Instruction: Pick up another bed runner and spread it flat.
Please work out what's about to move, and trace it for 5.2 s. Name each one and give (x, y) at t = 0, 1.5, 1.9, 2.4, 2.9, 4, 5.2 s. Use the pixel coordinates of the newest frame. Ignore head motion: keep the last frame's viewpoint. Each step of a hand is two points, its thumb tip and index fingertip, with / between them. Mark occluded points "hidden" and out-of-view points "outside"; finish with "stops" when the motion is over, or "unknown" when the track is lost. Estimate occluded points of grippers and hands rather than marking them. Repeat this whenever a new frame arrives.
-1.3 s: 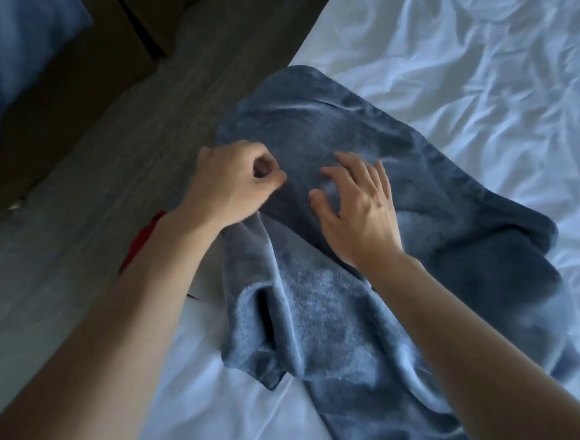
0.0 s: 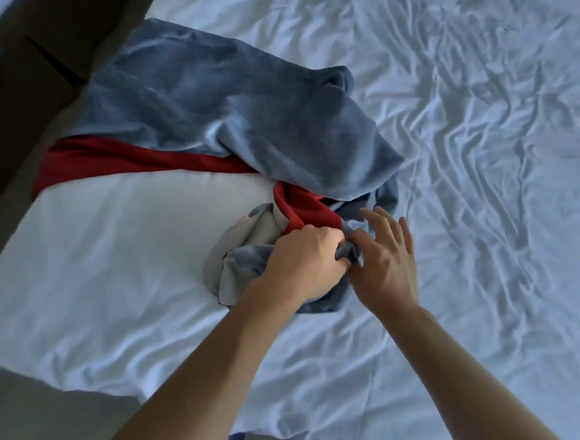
blue-gray bed runner with red trim: (304, 150) (405, 194) (445, 215) (509, 253) (538, 263) (516, 253) (430, 212)
left hand: (347, 251)/(331, 258) (520, 294)/(526, 291) outside outside outside outside (564, 299)/(562, 298)
right hand: (355, 258)/(346, 239) (524, 338)/(522, 335) outside outside outside outside (560, 271)/(559, 263)

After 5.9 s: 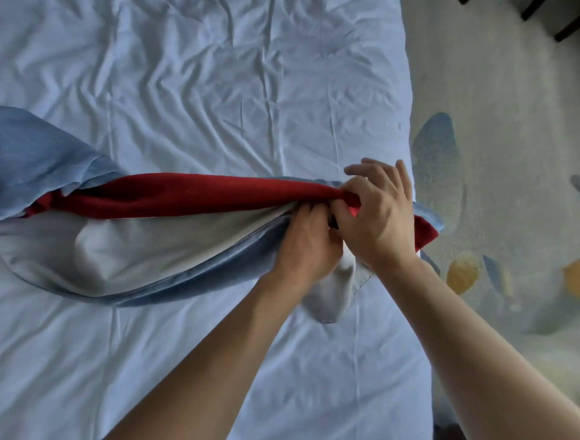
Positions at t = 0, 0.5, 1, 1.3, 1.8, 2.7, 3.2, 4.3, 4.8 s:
blue-gray bed runner with red trim: (136, 204) (132, 206) (124, 206) (145, 214) (159, 198) (160, 193) (137, 186) (66, 177) (61, 164)
left hand: (327, 228)/(329, 219) (321, 221)/(329, 187) (309, 275)/(302, 284) (325, 242)/(327, 225) (348, 195)/(350, 196) (407, 170)/(404, 170) (351, 191)/(344, 192) (38, 163)/(33, 155) (25, 139)/(5, 160)
right hand: (341, 198)/(342, 196) (343, 228)/(347, 226) (337, 234)/(344, 223) (325, 270)/(338, 274) (379, 235)/(383, 235) (409, 212)/(416, 213) (381, 208)/(387, 213) (235, 142)/(236, 137) (205, 149)/(213, 151)

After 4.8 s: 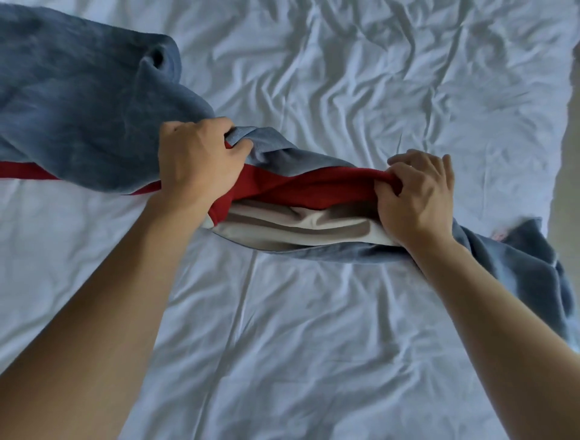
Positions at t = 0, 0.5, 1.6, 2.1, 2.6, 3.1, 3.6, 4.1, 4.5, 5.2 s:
blue-gray bed runner with red trim: (258, 163) (239, 219) (245, 239) (245, 248) (249, 291) (268, 301) (381, 296) (408, 313) (400, 310) (420, 334)
left hand: (242, 134)/(224, 150) (222, 218)/(201, 242) (287, 299)/(297, 282) (289, 311)/(286, 311) (287, 402)/(283, 404) (442, 313)/(448, 304) (541, 318)/(544, 303) (558, 340)/(526, 339) (529, 300)/(521, 283) (475, 294)/(474, 299)
right hand: (387, 182)/(386, 184) (357, 274)/(357, 274) (312, 302)/(317, 297) (309, 318)/(315, 322) (310, 412)/(310, 412) (486, 362)/(479, 343) (502, 354)/(514, 341) (537, 397)/(533, 391) (573, 323)/outside outside

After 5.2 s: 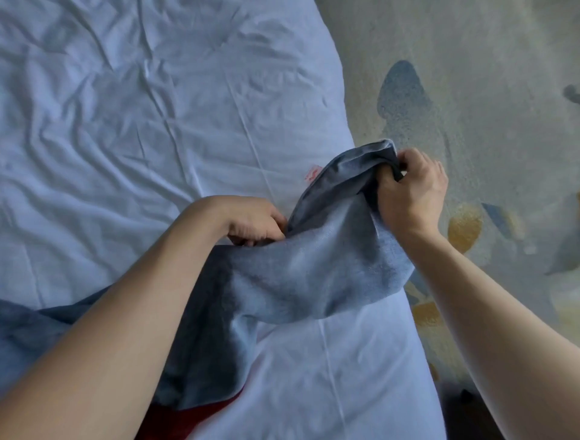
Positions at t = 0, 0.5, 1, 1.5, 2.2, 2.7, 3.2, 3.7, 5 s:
blue-gray bed runner with red trim: (217, 327) (214, 280) (246, 246) (270, 251) (203, 257) (204, 233) (222, 251) (262, 278) (230, 304)
left hand: (278, 246)/(281, 251) (243, 139)/(231, 154) (269, 94)/(262, 107) (294, 97)/(295, 83) (364, 228)/(363, 230) (339, 186)/(340, 187) (391, 233)/(395, 224) (471, 316)/(448, 292) (403, 315)/(397, 316)
right hand: (390, 166)/(394, 175) (341, 132)/(350, 142) (363, 122)/(365, 133) (384, 156)/(391, 151) (406, 261)/(409, 252) (382, 225)/(386, 211) (432, 228)/(422, 232) (471, 294)/(459, 295) (459, 313)/(462, 336)

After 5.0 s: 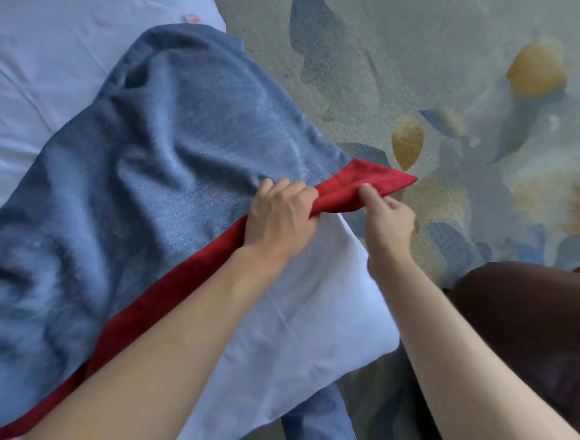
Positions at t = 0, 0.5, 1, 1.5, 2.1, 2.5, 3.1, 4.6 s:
blue-gray bed runner with red trim: (118, 236) (101, 251) (34, 307) (8, 350) outside outside outside outside
left hand: (311, 206)/(306, 209) (317, 233)/(308, 222) (255, 298)/(250, 294) (230, 336)/(227, 338) (155, 370)/(154, 366) (156, 381)/(164, 381) outside outside
right hand: (362, 187)/(367, 206) (342, 221)/(347, 251) (326, 274)/(327, 297) (255, 331)/(270, 312) (220, 319)/(209, 311) (234, 341)/(234, 338) outside outside

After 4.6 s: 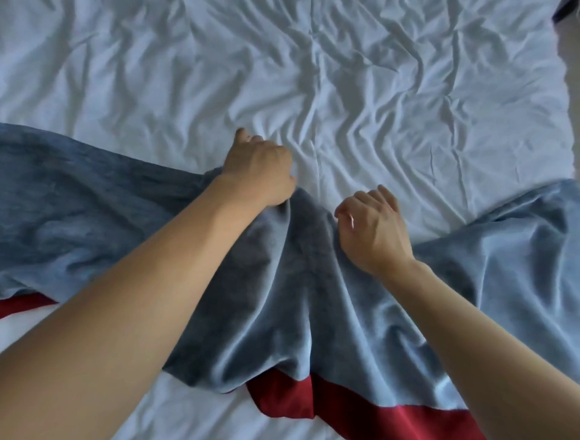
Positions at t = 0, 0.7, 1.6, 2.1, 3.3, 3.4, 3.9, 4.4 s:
blue-gray bed runner with red trim: (281, 286) (333, 297) (364, 298) (358, 298) (350, 276) (337, 275) (308, 267) (274, 262)
left hand: (291, 170)/(282, 168) (394, 204)/(382, 210) (427, 215)/(427, 209) (442, 200)/(439, 200) (407, 187)/(397, 180) (383, 189)/(372, 179) (330, 173)/(305, 159) (256, 179)/(254, 174)
right hand: (351, 212)/(346, 217) (427, 248)/(422, 251) (459, 203)/(457, 209) (474, 220)/(466, 219) (427, 179)/(431, 178) (430, 178)/(431, 175) (368, 164)/(371, 161) (351, 167)/(343, 159)

